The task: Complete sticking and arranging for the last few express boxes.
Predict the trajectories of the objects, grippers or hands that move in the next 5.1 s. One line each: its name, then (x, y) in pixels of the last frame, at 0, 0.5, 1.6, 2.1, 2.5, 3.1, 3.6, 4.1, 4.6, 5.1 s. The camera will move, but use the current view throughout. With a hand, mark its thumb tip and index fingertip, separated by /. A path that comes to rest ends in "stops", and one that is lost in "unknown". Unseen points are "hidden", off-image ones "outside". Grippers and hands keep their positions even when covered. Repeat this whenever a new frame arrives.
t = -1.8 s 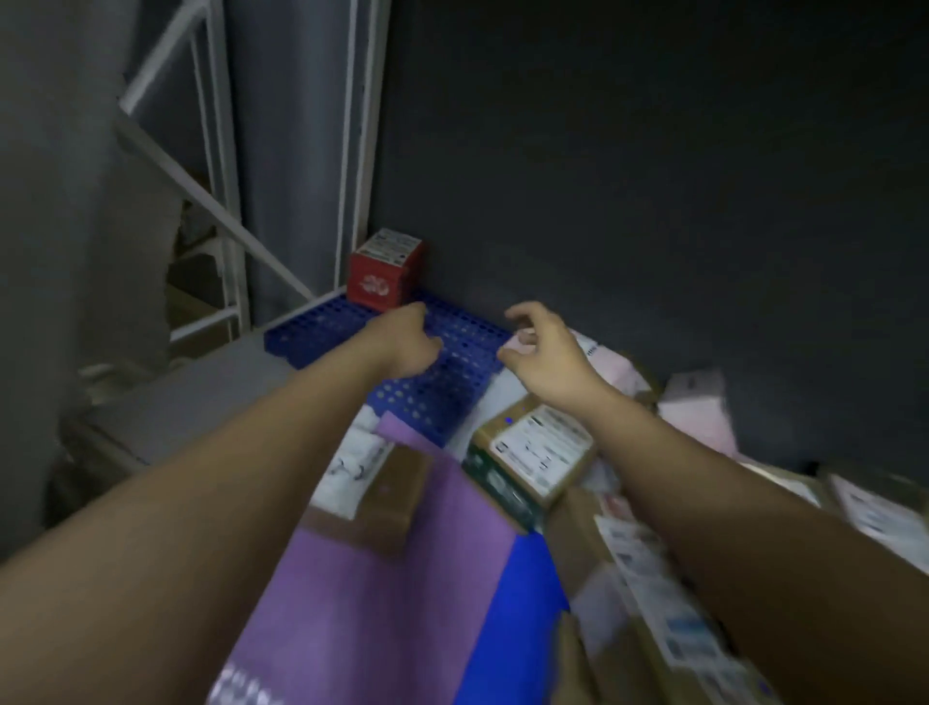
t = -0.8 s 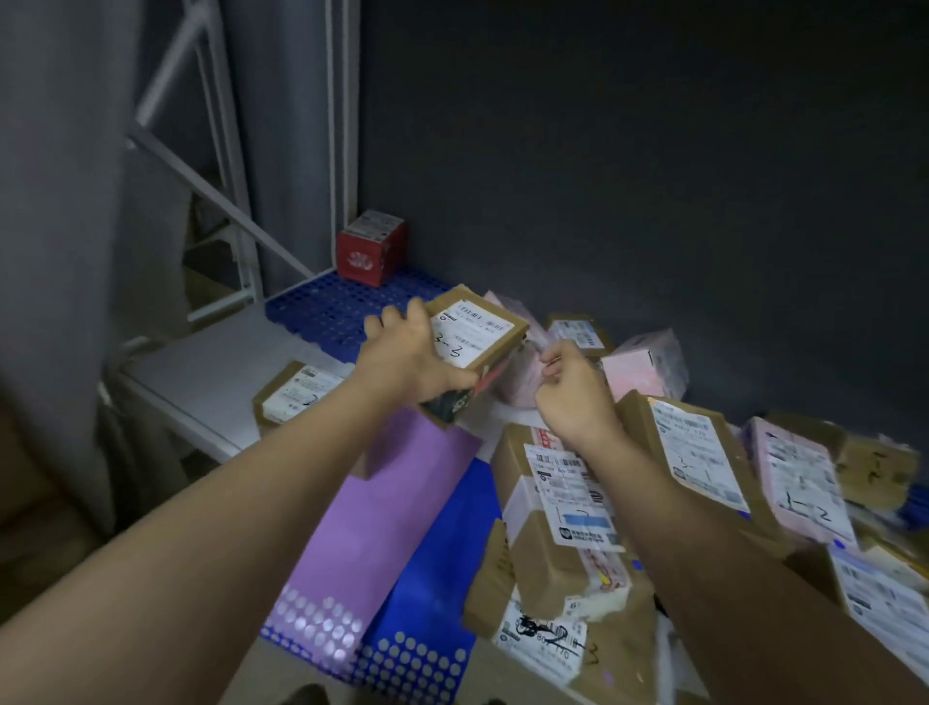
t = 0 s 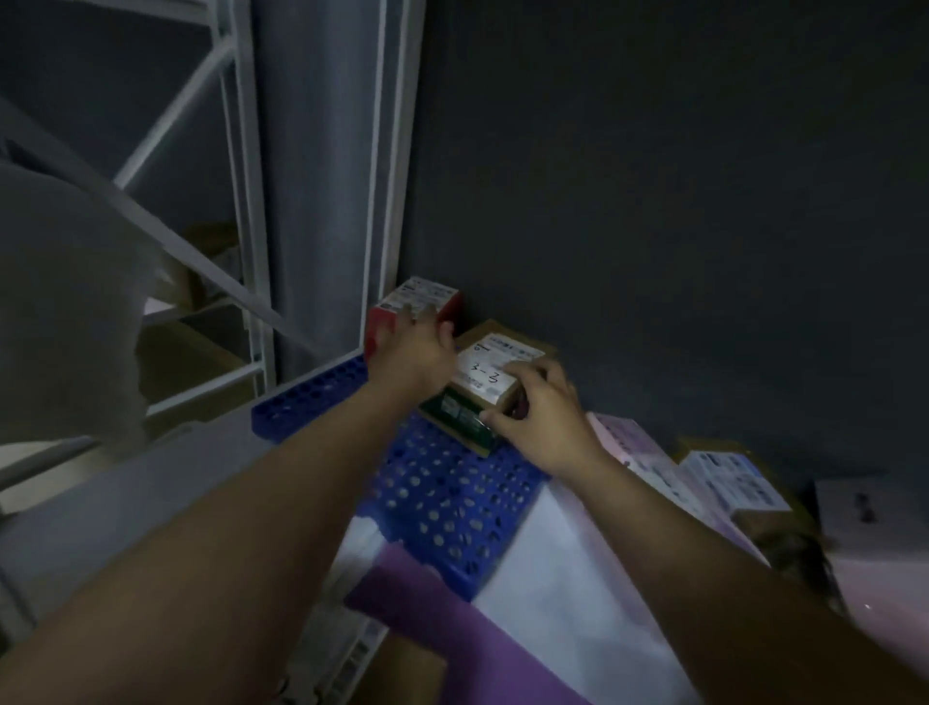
brown box with green side: (486, 384) (470, 351) hidden hidden hidden hidden hidden hidden hidden hidden
small brown box with wraparound label marked 2-2: (363, 661) (363, 661) hidden hidden hidden outside outside outside outside outside
left hand: (457, 323)/(429, 301) (425, 349)/(407, 320) unknown
right hand: (481, 412)/(503, 363) (473, 369)/(489, 336) unknown

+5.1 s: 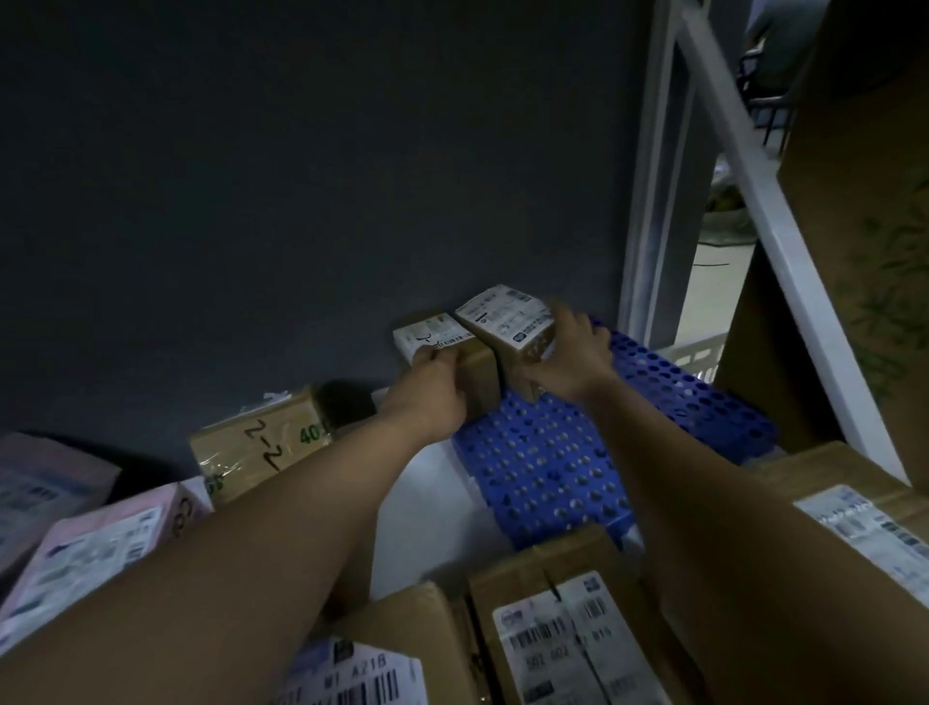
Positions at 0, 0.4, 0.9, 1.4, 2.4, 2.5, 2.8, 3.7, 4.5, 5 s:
wide brown box with white label: (856, 531) (856, 531) (862, 562) (815, 538) (650, 338) (625, 332) (585, 325) (578, 317) stops
small brown box marked 3-3: (751, 640) (751, 640) (751, 640) (751, 640) (751, 640) (751, 640) (751, 640) (763, 632) (533, 401) (531, 396)
left hand: (461, 387)/(454, 343) (481, 401)/(486, 345) outside/(737, 644) outside (578, 436)/(547, 393) (538, 415)/(509, 357) (502, 389)/(486, 328) (627, 625)/(607, 575) (514, 439)/(505, 368) (525, 477)/(503, 431)
right hand: (511, 367)/(545, 297) (536, 389)/(563, 309) outside outside (671, 395)/(754, 320) (637, 371)/(709, 312) (582, 360)/(641, 306) outside/(891, 593) (574, 422)/(596, 340) (611, 494)/(612, 467)

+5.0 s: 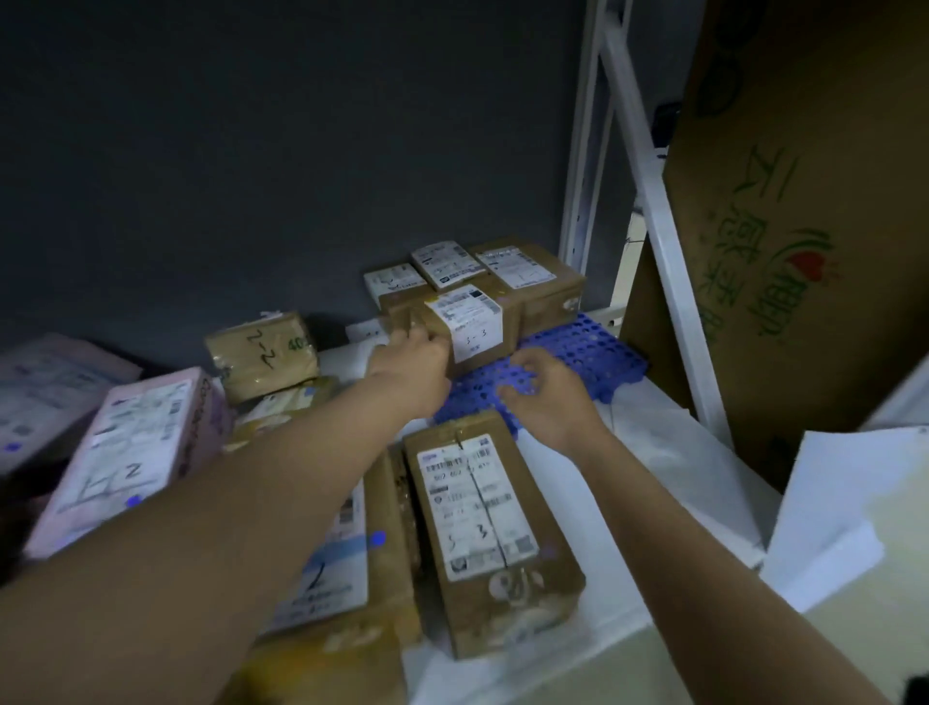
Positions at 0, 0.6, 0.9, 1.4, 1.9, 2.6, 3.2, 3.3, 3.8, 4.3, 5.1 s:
oblong brown box with split label marked 3-3: (488, 523) (528, 508) (539, 432) (513, 374) (496, 376) stops
brown box with yellow end marked 3-2: (337, 567) (337, 567) (337, 567) (337, 567) (337, 567) (312, 596) hidden hidden outside outside outside
left hand: (447, 373)/(437, 345) (478, 505)/(490, 462) (467, 476)/(493, 368) (506, 405)/(502, 350) (488, 401)/(480, 355) (285, 567)/(288, 499) unknown
right hand: (502, 386)/(508, 371) (517, 586)/(560, 516) (557, 529)/(574, 408) (539, 398)/(515, 343) (525, 396)/(530, 334) (367, 562)/(418, 539) unknown

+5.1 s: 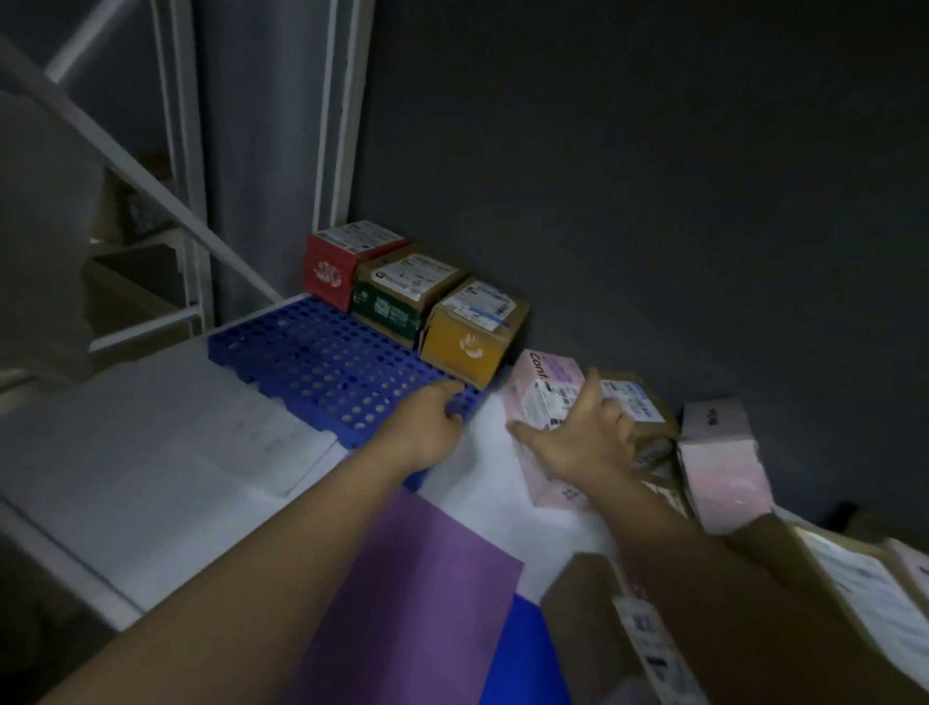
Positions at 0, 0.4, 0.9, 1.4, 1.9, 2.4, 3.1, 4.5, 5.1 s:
pink box with purple print and black lettering: (549, 422) (605, 396) hidden hidden outside outside outside stops
left hand: (456, 409)/(461, 376) (521, 446)/(501, 407) unknown
right hand: (517, 419)/(597, 364) (587, 431)/(689, 374) unknown

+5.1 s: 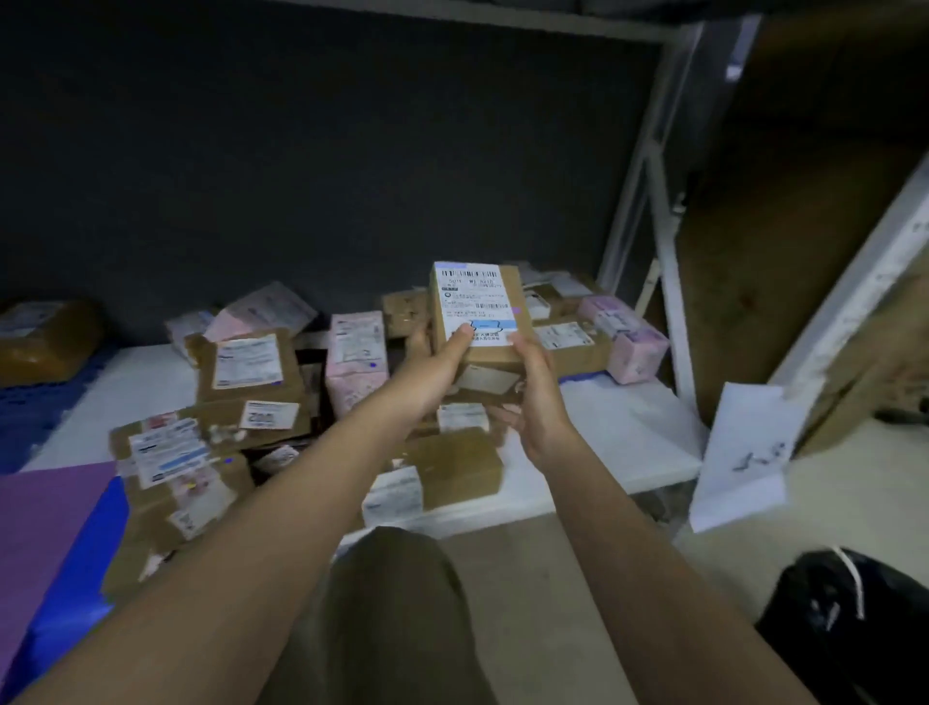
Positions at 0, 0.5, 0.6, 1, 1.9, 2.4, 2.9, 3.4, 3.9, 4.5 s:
brown box with blue-striped label marked 3-3: (479, 323) (564, 298) (560, 285) (509, 262) stops
flat printed brown box with blue dot: (462, 420) (462, 420) (462, 420) (462, 420) (462, 420) (462, 420) (449, 408) (451, 380) (100, 413) outside
left hand: (468, 321)/(438, 311) (557, 290)/(527, 294) (548, 272)/(521, 278) (509, 257)/(490, 254) (487, 265)/(482, 240) (453, 338)/(461, 332) (424, 422)/(408, 406) (409, 370)/(389, 353) outside outside
right hand: (510, 337)/(514, 339) (589, 305)/(595, 312) (588, 287)/(589, 296) (549, 243)/(557, 247) (528, 259)/(548, 237) (487, 344)/(493, 322) (488, 405)/(489, 423) (496, 371)/(515, 375) (101, 449)/(205, 394) outside

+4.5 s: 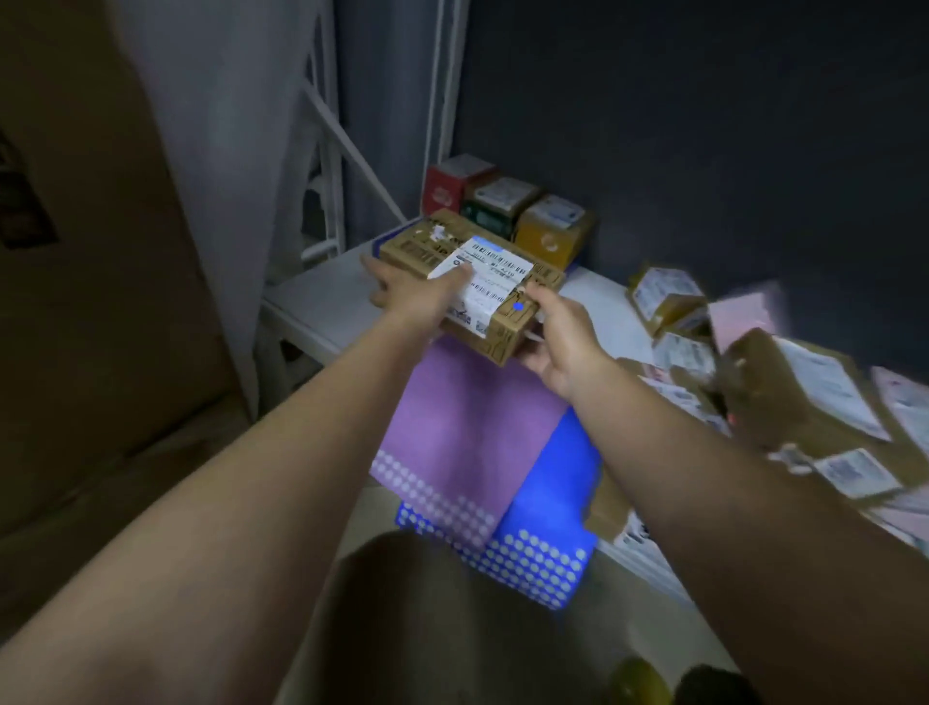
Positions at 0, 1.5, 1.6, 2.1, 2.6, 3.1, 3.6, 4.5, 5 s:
flat printed brown box with blue dot: (469, 281) (438, 233) stops
long narrow brown box: outside outside outside outside (893, 643) outside outside outside outside
left hand: (476, 258)/(376, 255) (589, 337)/(576, 314) (684, 386)/(671, 358) outside outside/(921, 567) outside outside outside outside
right hand: (520, 289)/(519, 292) (655, 383)/(658, 378) (779, 450)/(778, 437) outside outside outside outside outside outside

